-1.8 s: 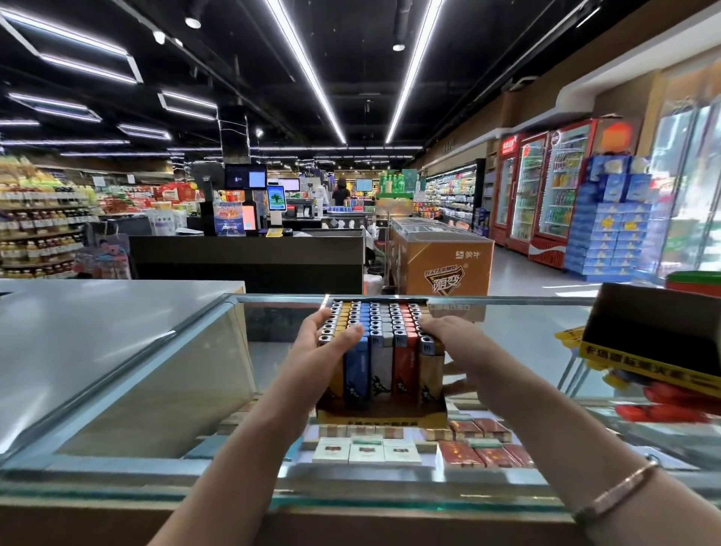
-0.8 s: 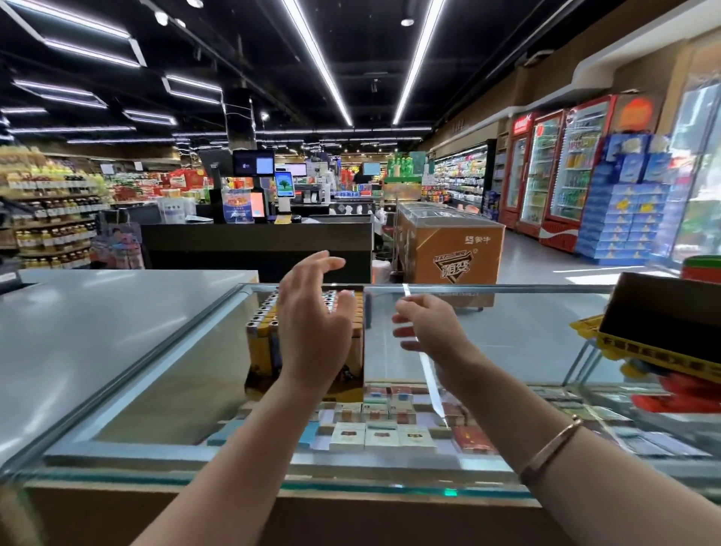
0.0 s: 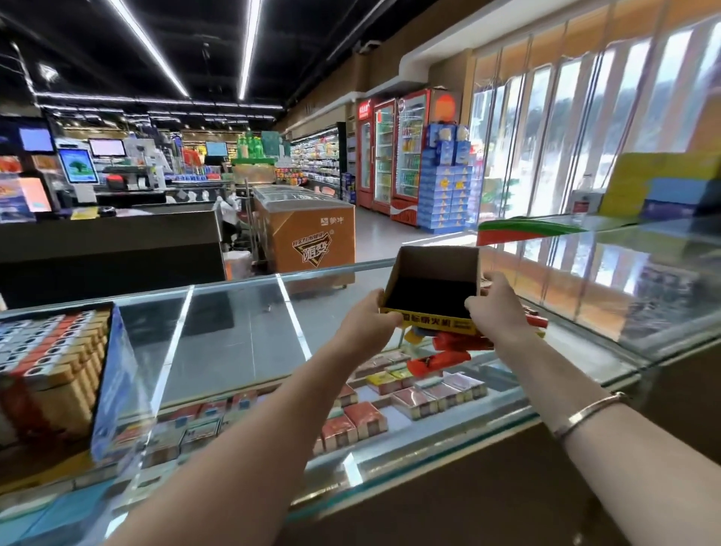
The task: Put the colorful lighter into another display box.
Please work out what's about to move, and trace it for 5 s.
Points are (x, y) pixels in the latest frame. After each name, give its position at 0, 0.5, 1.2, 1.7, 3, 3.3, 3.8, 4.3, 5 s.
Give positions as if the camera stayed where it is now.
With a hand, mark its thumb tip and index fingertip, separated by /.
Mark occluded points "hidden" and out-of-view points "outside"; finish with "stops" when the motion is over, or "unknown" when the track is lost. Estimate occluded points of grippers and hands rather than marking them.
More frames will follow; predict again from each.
yellow and black display box: (434, 293) (306, 312) (277, 335) (275, 333) (258, 358) (258, 358) (258, 358) (257, 364) (264, 363)
yellow lighter: hidden hidden hidden hidden (261, 283) (240, 276) (223, 305) (213, 317) (216, 335)
yellow lighter: hidden hidden hidden (375, 312) (288, 274) (281, 278) (315, 260) (282, 274) (298, 276)
teal lighter: hidden hidden hidden (374, 301) (297, 251) (287, 252) (323, 246) (286, 263) (304, 267)
left hand: (399, 319)/(398, 299) (265, 319)/(271, 299) (235, 324)/(235, 305) (232, 320)/(232, 305) (259, 305)/(261, 284) (238, 283)/(237, 275) (221, 282)/(208, 263) (241, 301)/(210, 297) (231, 304)/(233, 291)
right hand: (472, 302)/(480, 270) (361, 296)/(355, 254) (419, 311)/(389, 283) (390, 316)/(372, 301) (250, 275)/(252, 266) (242, 266)/(238, 277) (293, 273)/(300, 264) (276, 291)/(278, 271) (287, 298)/(294, 283)

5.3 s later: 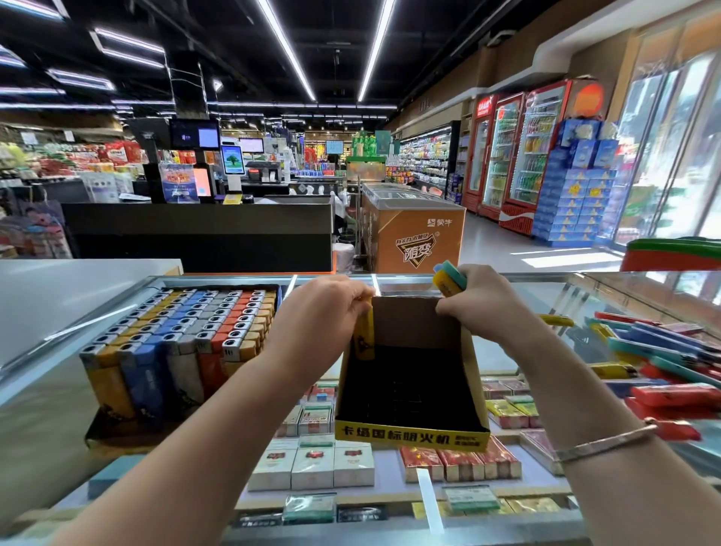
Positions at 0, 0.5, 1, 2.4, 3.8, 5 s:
yellow lighter: (364, 332) (362, 326) (363, 320) (350, 308) stops
blue lighter: hidden hidden hidden (410, 293) (378, 314) hidden
teal lighter: (454, 275) (453, 274) (451, 276) (443, 263) (445, 275) (448, 254)
left hand: (367, 297)/(377, 282) (368, 289)/(377, 276) (357, 287)/(376, 274) (381, 293)/(391, 249) (378, 300)/(384, 278) (388, 294)/(392, 252)
right hand: (432, 306)/(439, 287) (431, 305)/(438, 286) (429, 307)/(435, 283) (402, 298)/(395, 294) (411, 294)/(419, 291) (424, 244)/(425, 278)

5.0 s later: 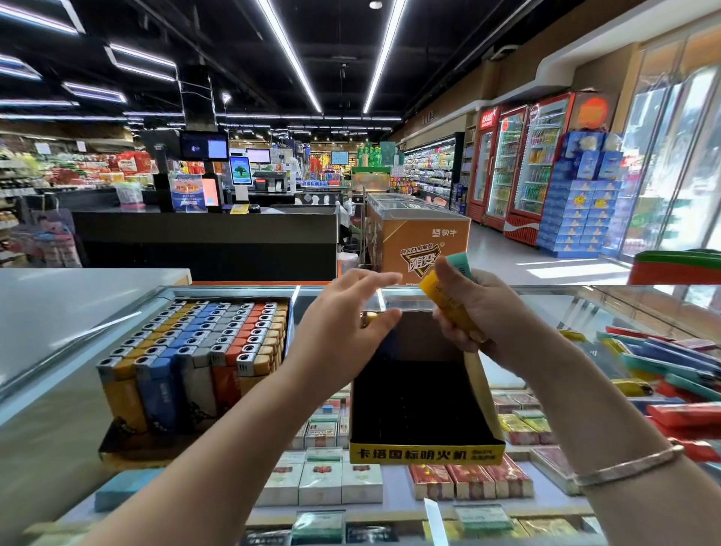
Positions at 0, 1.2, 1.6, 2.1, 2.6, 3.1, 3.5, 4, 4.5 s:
yellow and black display box: (422, 390) (422, 390) (423, 389) (419, 389) (416, 389) (412, 388) (412, 387) (409, 387) (403, 381)
yellow lighter: (451, 304) (376, 278) (379, 284) (371, 309) (369, 338) stops
teal lighter: (461, 269) (486, 261) (467, 277) (461, 282) (455, 290) (453, 292) (453, 291) (452, 292) (448, 305)
left hand: (400, 309)/(405, 267) (391, 296)/(390, 254) (374, 279)/(396, 286) (375, 302)/(385, 265) (372, 319)/(385, 300) (366, 304)/(369, 304) (363, 303)/(366, 305) (366, 306)/(381, 306) (365, 313)/(378, 308)
right hand: (437, 260)/(437, 293) (465, 247)/(458, 268) (443, 266)/(442, 288) (437, 272)/(438, 294) (429, 283)/(430, 302) (427, 286)/(428, 302) (427, 285)/(429, 303) (426, 289)/(428, 303) (437, 321)/(422, 306)

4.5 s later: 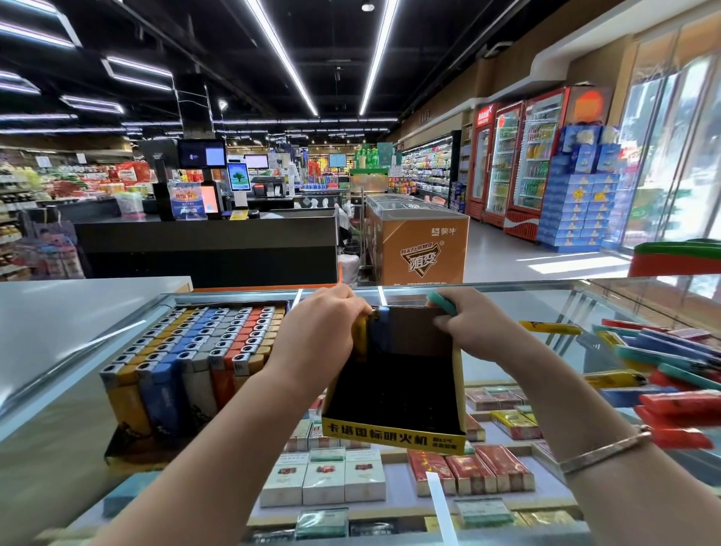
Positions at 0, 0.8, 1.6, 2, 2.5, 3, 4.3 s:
yellow and black display box: (400, 379) (412, 388) stops
teal lighter: (443, 303) (464, 258) (375, 324) (375, 310) (374, 307) (389, 326) (402, 341)
left hand: (360, 313)/(373, 308) (376, 324)/(368, 276) (410, 340)/(412, 316) (404, 321)/(396, 284) (394, 319)/(409, 299) (414, 327)/(392, 310) (402, 316)/(397, 314)
right hand: (432, 319)/(417, 305) (433, 263)/(438, 275) (413, 319)/(414, 300) (419, 320)/(423, 315) (413, 318)/(418, 317) stops

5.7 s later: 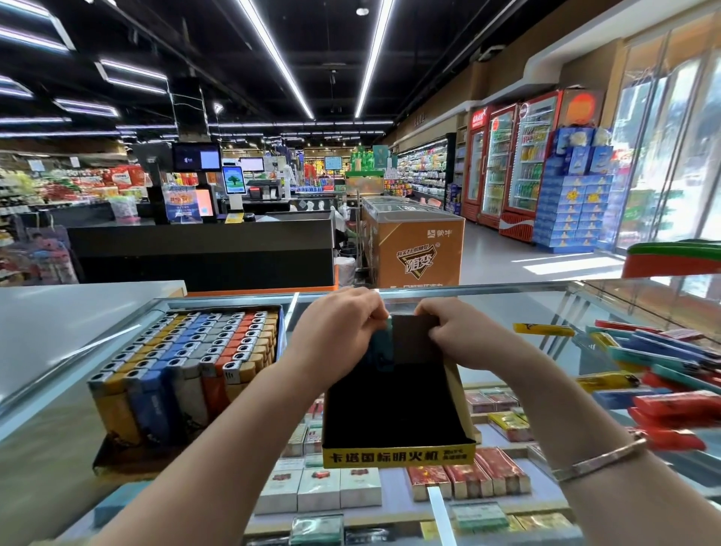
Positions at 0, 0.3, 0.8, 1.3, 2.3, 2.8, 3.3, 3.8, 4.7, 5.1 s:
yellow and black display box: (398, 393) (397, 392) (428, 379) (451, 387) (458, 389) (459, 389) (455, 389) (436, 397) (437, 404) (439, 408)
teal lighter: (382, 344) (387, 341) (433, 357) stops
red lighter: hidden hidden hidden hidden hidden hidden (601, 407) (474, 326) (421, 295) (441, 342)
red lighter: hidden hidden hidden hidden hidden hidden hidden (500, 296) (495, 287) (470, 301)
red lighter: hidden hidden hidden hidden (637, 394) (657, 395) (593, 421) (514, 265) (507, 262) (477, 285)
left hand: (384, 316)/(387, 314) (374, 329)/(393, 308) (375, 343)/(368, 324) (412, 368)/(410, 331) (422, 371)/(414, 332) (423, 368)/(408, 328) (403, 374)/(395, 311) (374, 374)/(375, 323) (396, 293)/(414, 281) (438, 326)/(457, 314)
right hand: (434, 334)/(411, 330) (434, 331)/(409, 326) (460, 321)/(437, 312) (558, 338)/(544, 342) (655, 418)/(640, 402) (661, 414)/(648, 403) (602, 450)/(582, 416) (458, 312)/(475, 295) (471, 278)/(473, 284) (450, 312)/(456, 314)

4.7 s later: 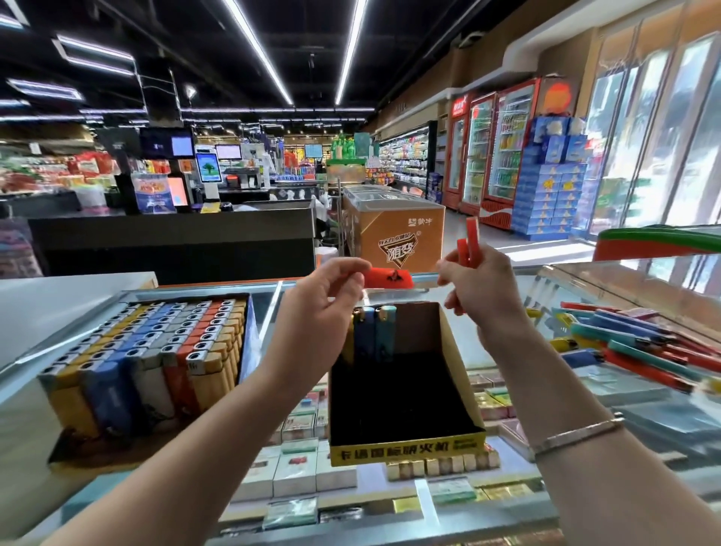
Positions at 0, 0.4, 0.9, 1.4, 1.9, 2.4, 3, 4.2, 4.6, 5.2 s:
red lighter: (386, 278) (417, 323) (417, 327) (413, 326) (402, 324) stops
red lighter: (462, 270) (443, 284) (442, 280) (447, 272) (424, 281) (411, 289) (402, 333) stops
red lighter: (473, 245) (446, 269) (445, 268) (452, 261) (469, 238) (457, 244) (445, 267) (440, 269) (451, 267) (394, 287)
left hand: (362, 276)/(379, 265) (406, 309)/(424, 297) (412, 308)/(426, 296) (397, 324)/(425, 296) (412, 319)/(407, 278) (409, 308)/(414, 275) (413, 330)/(400, 318) (402, 322)/(406, 310) (406, 329)/(412, 292) (399, 272)/(392, 261)
right hand: (440, 262)/(441, 268) (419, 296)/(425, 297) (417, 295)/(423, 298) (421, 280)/(428, 284) (426, 243)/(422, 240) (422, 248)/(419, 267) (418, 274)/(413, 288) (414, 277)/(408, 290) (445, 236)/(405, 284) (417, 254)/(390, 297)

